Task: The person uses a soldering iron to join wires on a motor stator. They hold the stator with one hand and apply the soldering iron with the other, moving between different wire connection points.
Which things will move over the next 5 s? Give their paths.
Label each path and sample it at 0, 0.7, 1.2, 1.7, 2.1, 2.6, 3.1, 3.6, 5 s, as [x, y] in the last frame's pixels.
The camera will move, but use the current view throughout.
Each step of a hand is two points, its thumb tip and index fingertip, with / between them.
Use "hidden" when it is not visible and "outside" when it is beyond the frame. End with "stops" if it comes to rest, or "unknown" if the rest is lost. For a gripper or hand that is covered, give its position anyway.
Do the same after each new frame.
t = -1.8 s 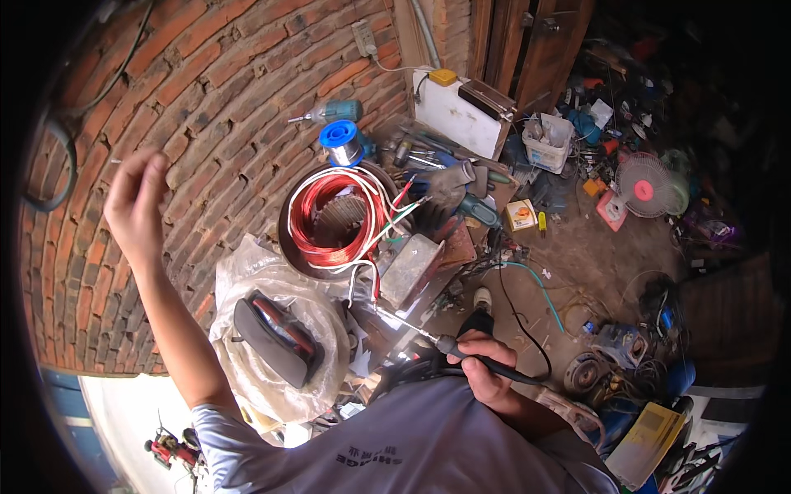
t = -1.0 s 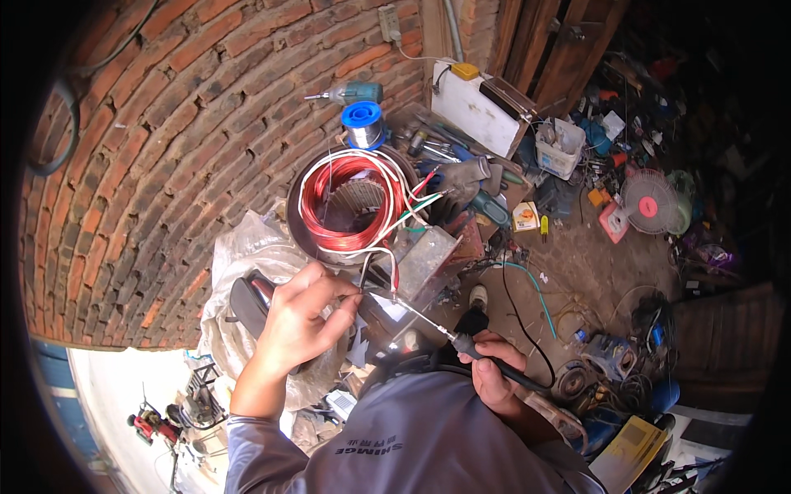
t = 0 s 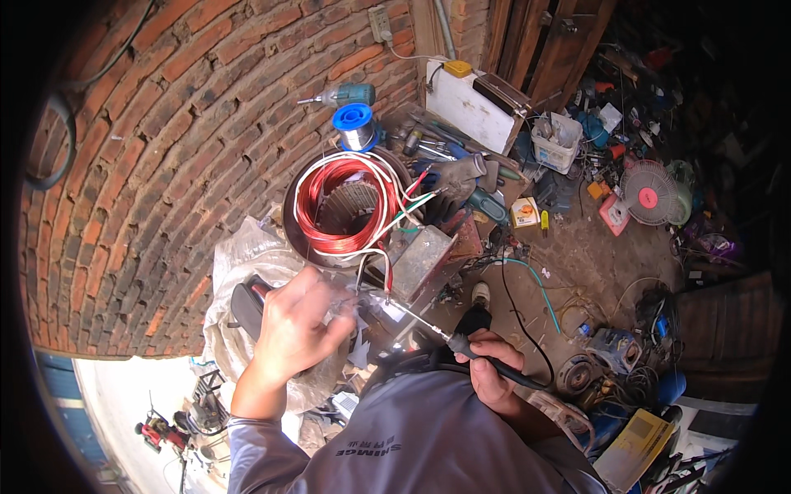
soldering iron with black handle: [460, 345] [459, 345] [459, 346] [458, 345] [460, 339] [458, 335] [451, 330] [449, 325] [448, 323]
thin silver solder wire: [346, 291] [359, 293] [364, 294] [370, 294] [372, 295] [364, 299] [349, 306] [359, 303] [368, 299]
left hand: [345, 305]/[340, 297] [354, 308]/[348, 307] [359, 309]/[350, 309] [363, 309]/[356, 305] [366, 306]/[360, 301] [357, 311]/[351, 302] [336, 312]/[334, 306] [344, 309]/[347, 301] [353, 305]/[356, 298]
right hand: [473, 362]/[471, 346] [471, 361]/[469, 347] [472, 362]/[469, 348] [472, 364]/[468, 345] [477, 356]/[470, 335] [480, 345]/[469, 329] [475, 335]/[465, 320] [474, 329]/[463, 317] [471, 326]/[462, 312]

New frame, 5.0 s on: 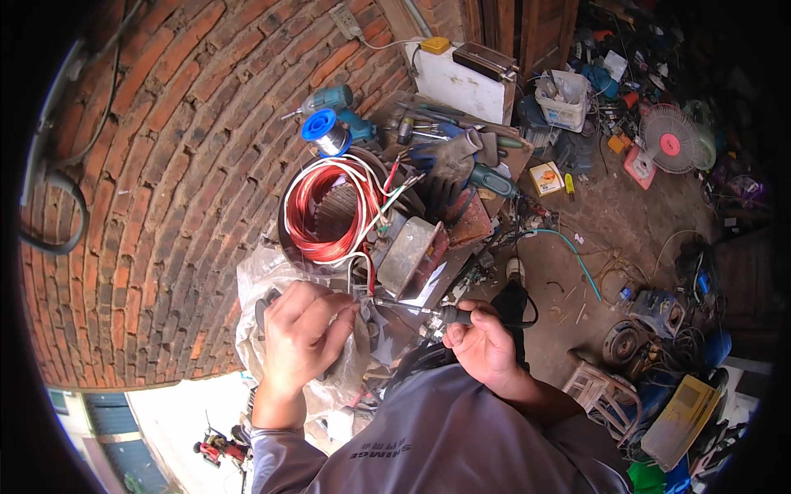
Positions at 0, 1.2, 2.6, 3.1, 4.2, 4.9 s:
thin silver solder wire: [357, 303] [342, 312] [350, 303] [354, 301] [350, 309] [347, 312]
left hand: [344, 310]/[343, 304] [332, 319]/[331, 315] [336, 309]/[336, 301] [340, 308]/[340, 300] [338, 316]/[335, 313] [338, 318]/[334, 316]

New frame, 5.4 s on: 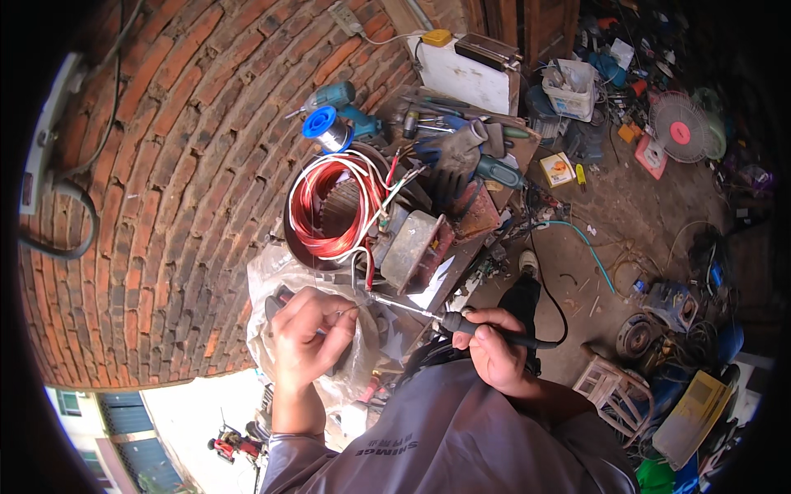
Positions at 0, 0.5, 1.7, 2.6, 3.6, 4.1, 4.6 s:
soldering iron with black handle: [455, 322] [460, 323] [455, 292] [453, 301] [467, 280] [474, 282] [519, 218]
thin silver solder wire: [356, 309] [357, 311] [320, 350] [328, 356] [379, 356] [374, 340] [401, 320]
left hand: [348, 314]/[345, 311] [352, 316]/[346, 313] [320, 357]/[313, 355] [327, 362]/[320, 361] [385, 365]/[376, 363] [381, 350]/[373, 347] [401, 342]/[399, 330]
right hand: [480, 331]/[466, 317] [486, 333]/[473, 316] [477, 278]/[458, 279] [472, 286]/[453, 287] [468, 285]/[458, 278] [478, 285]/[467, 276] [538, 204]/[519, 203]

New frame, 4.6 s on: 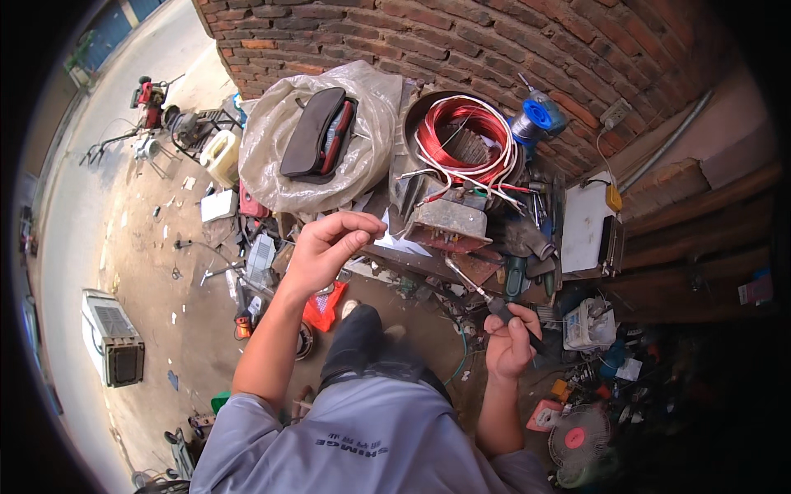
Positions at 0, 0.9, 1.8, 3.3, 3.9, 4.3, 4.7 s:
soldering iron with black handle: [498, 308] [578, 215] [570, 308] [375, 318] [370, 278] [366, 264] [368, 257]
thin silver solder wire: [386, 230] [367, 194] [397, 184] [368, 168] [385, 157] stops
left hand: [364, 236]/[374, 230] [355, 203]/[357, 197] [403, 208]/[380, 208] [370, 155]/[377, 150] [382, 149]/[388, 146] stops
right hand: [515, 320]/[511, 304] [604, 221]/[584, 208] [591, 321]/[584, 300] [384, 349]/[392, 328] [364, 302]/[381, 290] [350, 284]/[373, 279] [349, 273]/[367, 270]

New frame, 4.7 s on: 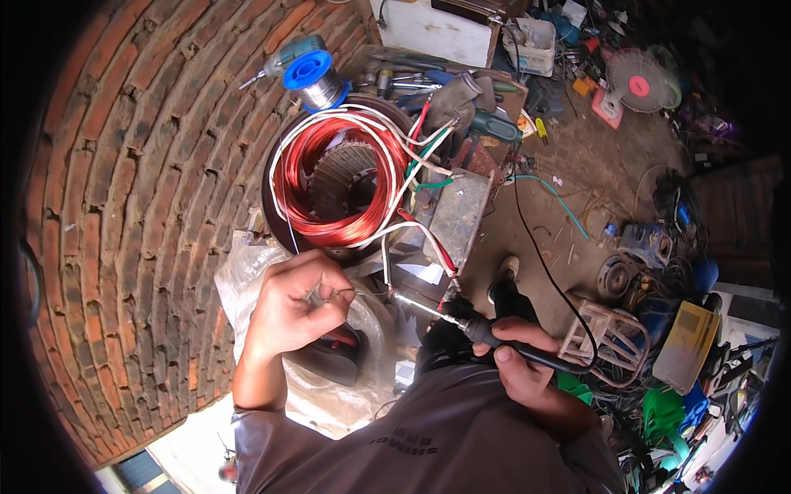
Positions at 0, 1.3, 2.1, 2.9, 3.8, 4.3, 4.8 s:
soldering iron with black handle: [477, 329] [462, 336] [458, 338] [453, 342] [457, 330] stops
thin silver solder wire: [356, 291] [330, 292] [342, 285] [327, 287] [331, 288] stops
left hand: [338, 298]/[341, 294] [324, 299]/[320, 289] [332, 286]/[331, 278] [320, 290]/[310, 283] [320, 293]/[315, 286] stops
right hand: [494, 352]/[492, 332] [470, 361]/[475, 342] [464, 364]/[470, 343] [464, 370]/[467, 343] [469, 355]/[469, 332] stops

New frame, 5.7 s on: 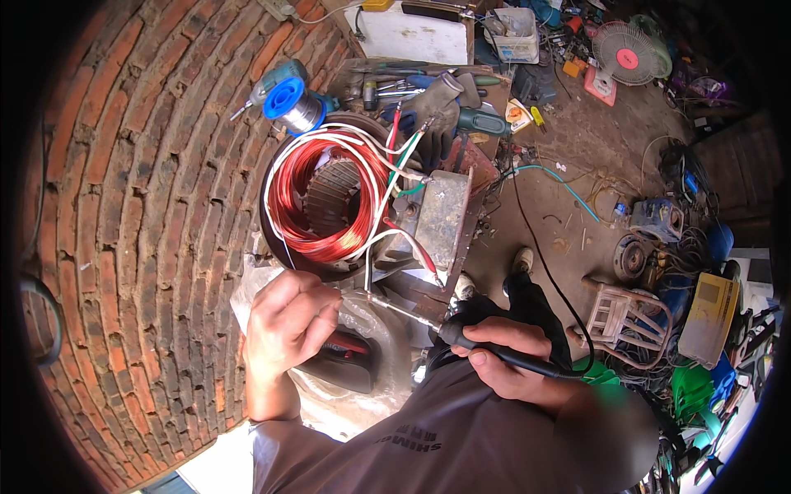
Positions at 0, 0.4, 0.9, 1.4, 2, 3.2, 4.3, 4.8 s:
thin silver solder wire: [344, 295] [348, 294] [351, 295] [340, 293] [343, 293] [135, 133] [324, 310] [334, 318]
left hand: [332, 303]/[331, 295] [335, 305]/[335, 295] [338, 304]/[337, 295] [323, 305]/[327, 295] [330, 301]/[333, 291] [64, 162]/[74, 137] [318, 314]/[310, 312] [328, 321]/[323, 316]

